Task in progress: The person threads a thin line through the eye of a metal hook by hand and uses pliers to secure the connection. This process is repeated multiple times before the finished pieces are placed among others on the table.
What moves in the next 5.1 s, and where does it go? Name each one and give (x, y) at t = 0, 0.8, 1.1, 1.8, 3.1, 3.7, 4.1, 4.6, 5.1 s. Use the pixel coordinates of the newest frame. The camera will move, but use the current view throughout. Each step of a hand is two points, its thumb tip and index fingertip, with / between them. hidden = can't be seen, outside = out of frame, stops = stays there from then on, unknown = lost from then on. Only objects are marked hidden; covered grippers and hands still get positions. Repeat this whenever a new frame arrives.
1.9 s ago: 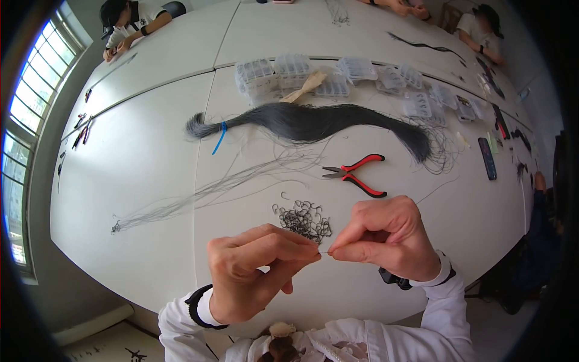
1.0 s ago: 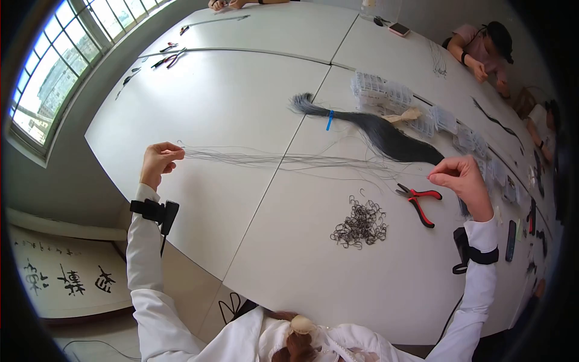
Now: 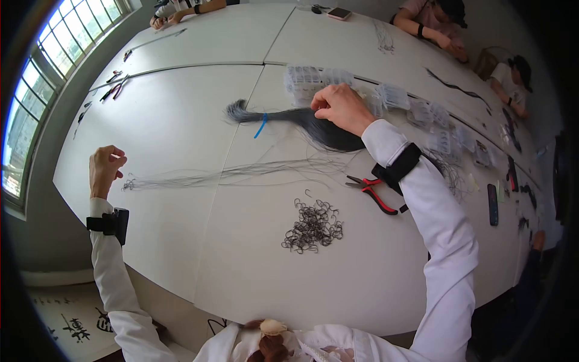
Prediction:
thin gray line strand: hidden hidden hidden (297, 102) (432, 255) (387, 287) (367, 274) (350, 276) (359, 277)
left hand: (123, 158)/(121, 156) (287, 106)/(285, 99) (290, 106)/(290, 103) (288, 103)/(288, 99) (385, 250)/(373, 254) (334, 245)/(334, 243) (326, 249)/(335, 239) (317, 242)/(320, 236) (321, 230)/(324, 227)
right hand: (318, 116)/(318, 108) (317, 102)/(317, 102) (312, 105)/(313, 101) (304, 98)/(304, 95) (479, 257)/(480, 258) (420, 283)/(422, 283) (382, 263)/(385, 264) (350, 258)/(348, 254) (358, 249)/(357, 248)

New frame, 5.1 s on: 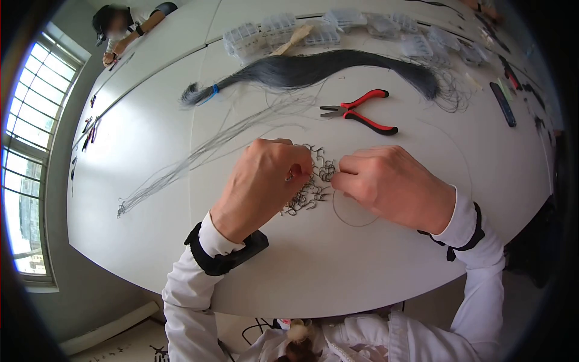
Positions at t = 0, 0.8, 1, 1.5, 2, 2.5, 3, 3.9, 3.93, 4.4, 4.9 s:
thin gray line strand: (371, 223) (361, 226) (342, 181) (345, 194) (398, 195) (391, 198) (398, 191) (358, 196) (360, 198) (404, 183) (406, 202)
small metal hook: hidden (303, 165) (304, 168) (306, 164) (314, 168) (308, 159) (318, 170) (334, 157) (335, 156) (334, 150) (341, 165)
left hand: (301, 176)/(303, 171) (295, 169)/(293, 165) (296, 171)/(293, 164) (296, 165)/(296, 160) (305, 169)/(305, 165) (299, 161)/(297, 155) (310, 170)/(306, 163) (327, 162)/(314, 153) (328, 162)/(315, 152) (329, 160)/(317, 150) (332, 171)/(323, 164)
right hand: (356, 185)/(355, 185) (355, 201)/(357, 200) (357, 214)/(358, 211) (374, 197)/(371, 193) (359, 154)/(361, 151) (348, 158)/(354, 158) (358, 148)/(358, 142) (373, 209)/(376, 191) (377, 211)/(379, 194) (432, 194)/(432, 180) (429, 205)/(431, 202)

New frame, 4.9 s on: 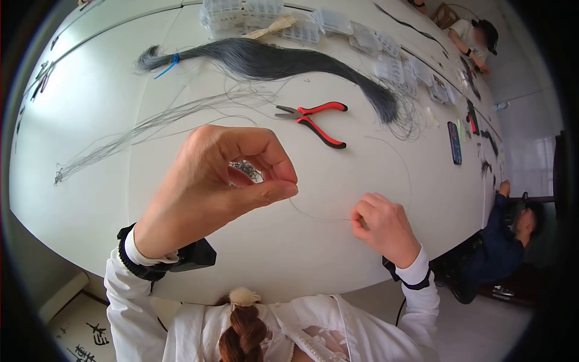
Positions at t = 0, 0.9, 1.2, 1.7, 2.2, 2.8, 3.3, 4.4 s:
thin gray line strand: (344, 220) (385, 181) (325, 171) (327, 171) (335, 174) (327, 173) (327, 182) (376, 189)
small metal hook: (297, 187) (294, 155) (311, 180) (312, 185) (315, 200) (306, 199) (308, 195) (307, 204)
left hand: (287, 192)/(280, 183) (288, 145)/(280, 153) (304, 177)/(293, 177) (309, 181)/(287, 179) (309, 207)/(296, 203) (303, 208)/(296, 204) (298, 202)/(291, 201) (294, 207)/(287, 207)
right hand: (362, 219)/(364, 218) (291, 222)/(301, 214) (339, 201)/(332, 157) (336, 196)/(339, 182) (342, 209)/(339, 181) (331, 208)/(327, 187) (326, 205)/(329, 164) (276, 207)/(239, 204)

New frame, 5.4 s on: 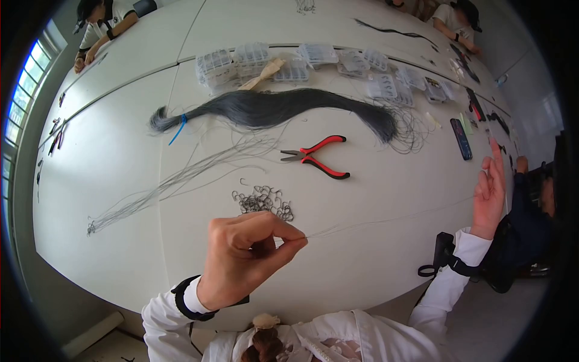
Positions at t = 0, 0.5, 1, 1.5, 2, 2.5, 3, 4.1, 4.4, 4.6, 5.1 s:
thin gray line strand: (389, 219) (314, 225) (314, 218) (313, 215) (313, 215) (319, 229) (300, 216) stops
left hand: (295, 241)/(293, 243) (292, 241)/(290, 238) (296, 241)/(293, 238) (296, 242)/(293, 239) (295, 245)/(293, 240) (290, 252)/(289, 245) (291, 252)/(292, 244) (290, 246)/(292, 236) (293, 248)/(290, 238) (289, 247)/(289, 240) (287, 245)/(290, 243)
right hand: (494, 163)/(491, 142) (341, 220)/(328, 215) (346, 236)/(322, 225) (345, 244)/(321, 224) (346, 245)/(322, 226) (313, 257)/(301, 220) (311, 243)/(313, 239) (306, 237)/(310, 234) stops

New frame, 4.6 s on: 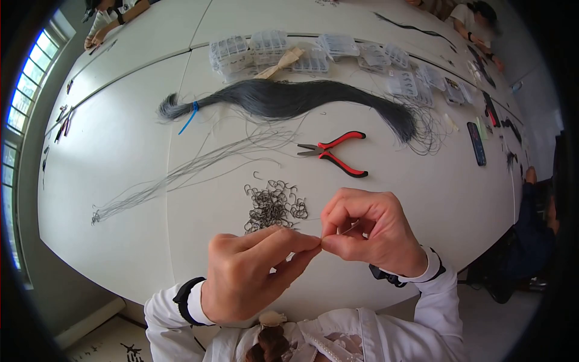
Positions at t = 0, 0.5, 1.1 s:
thin gray line strand: (317, 220) (317, 220) (331, 229)
right hand: (323, 242)/(330, 241) (324, 244)/(330, 242) (340, 243)/(347, 229)

